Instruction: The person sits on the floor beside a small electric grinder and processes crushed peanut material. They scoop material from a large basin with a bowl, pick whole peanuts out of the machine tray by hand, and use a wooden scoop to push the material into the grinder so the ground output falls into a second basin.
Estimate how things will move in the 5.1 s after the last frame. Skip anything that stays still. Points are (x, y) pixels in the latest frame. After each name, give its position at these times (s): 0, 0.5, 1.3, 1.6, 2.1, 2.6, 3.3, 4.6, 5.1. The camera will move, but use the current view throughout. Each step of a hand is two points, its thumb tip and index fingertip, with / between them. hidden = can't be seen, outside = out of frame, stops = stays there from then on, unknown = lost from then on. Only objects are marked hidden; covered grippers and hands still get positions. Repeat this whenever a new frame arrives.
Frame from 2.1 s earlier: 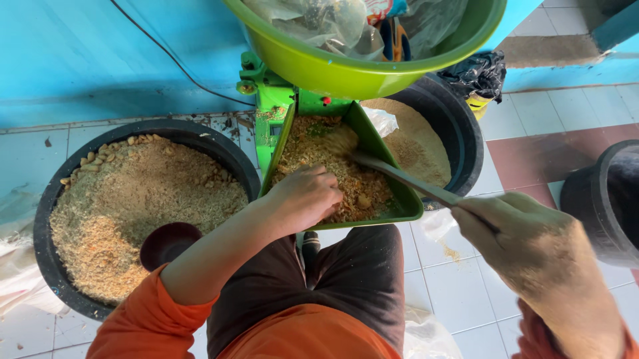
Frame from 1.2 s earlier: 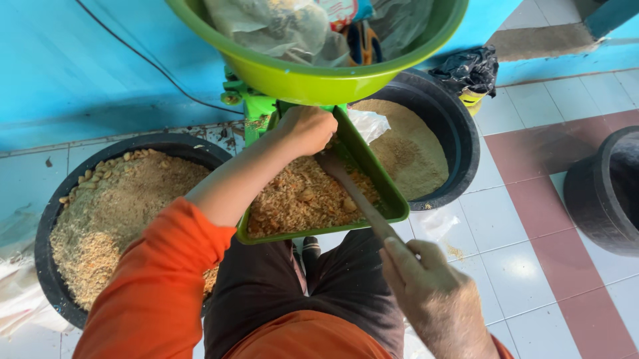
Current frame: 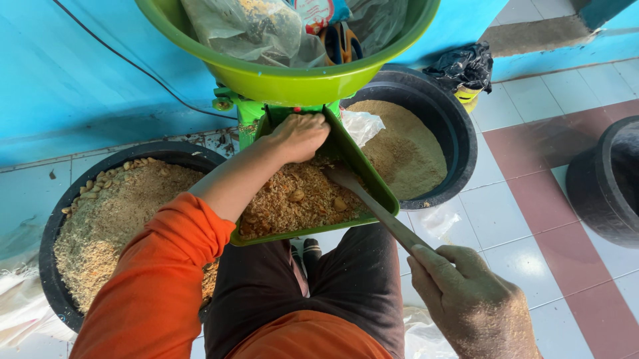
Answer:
long wooden scoop: (379, 211) (379, 208) (379, 203) (358, 178) (352, 169) (368, 183) (342, 166) (331, 162) (445, 216)
left hand: (306, 136)/(314, 134) (304, 137)/(307, 142) (307, 131)/(308, 141) (269, 137)/(263, 134) (250, 127)/(246, 125) (201, 87)/(181, 69) (293, 189)/(287, 181) (289, 193)/(287, 190) (310, 201)/(307, 194)
right hand: (410, 268)/(420, 247) (412, 260)/(421, 246) (412, 250)/(417, 236) (378, 210)/(384, 202) (395, 214)/(399, 207) (410, 224)/(414, 214) (365, 196)/(369, 188) (347, 187)/(351, 181) (489, 255)/(488, 240)

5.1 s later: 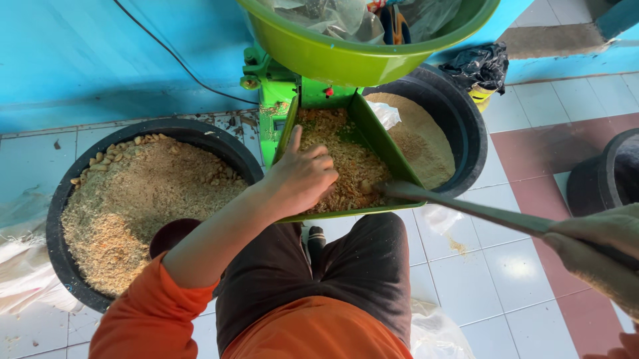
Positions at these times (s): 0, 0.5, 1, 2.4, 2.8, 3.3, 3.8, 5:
long wooden scoop: (469, 208) (412, 175) (387, 160) (382, 169) (394, 175) (362, 161) (356, 159) (364, 150)
left hand: (328, 188)/(325, 181) (325, 140)/(320, 149) (301, 138)/(305, 135) (314, 106)/(308, 114) (314, 117)/(310, 115) (308, 124)/(307, 123) (305, 123)/(302, 126) (308, 121)/(304, 127)
right hand: (511, 248)/(512, 234) (439, 212)/(449, 198) (410, 193)/(414, 184) (401, 204)/(406, 195) (428, 216)/(435, 206) (382, 195)/(385, 185) (377, 192)/(382, 184) (381, 181)/(387, 174)

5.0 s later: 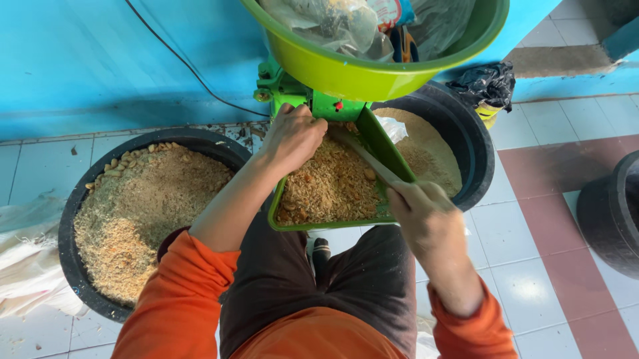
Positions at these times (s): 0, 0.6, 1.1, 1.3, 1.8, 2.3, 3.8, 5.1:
long wooden scoop: (371, 162) (359, 173) (370, 162) (414, 199) (384, 171) (384, 167) (412, 193) (359, 166)
left hand: (317, 133)/(313, 139) (313, 128)/(315, 123) (311, 196)/(306, 186) (308, 198)/(305, 189) (301, 212)/(295, 201) (290, 203)/(285, 204) (334, 148)/(331, 147) (312, 138)/(310, 132)
right hand: (388, 193)/(394, 186) (378, 203)/(382, 195) (393, 198)/(398, 193) (461, 243)/(466, 231) (407, 203)/(413, 197) (403, 195)/(410, 191) (441, 237)/(449, 227) (377, 205)/(382, 199)

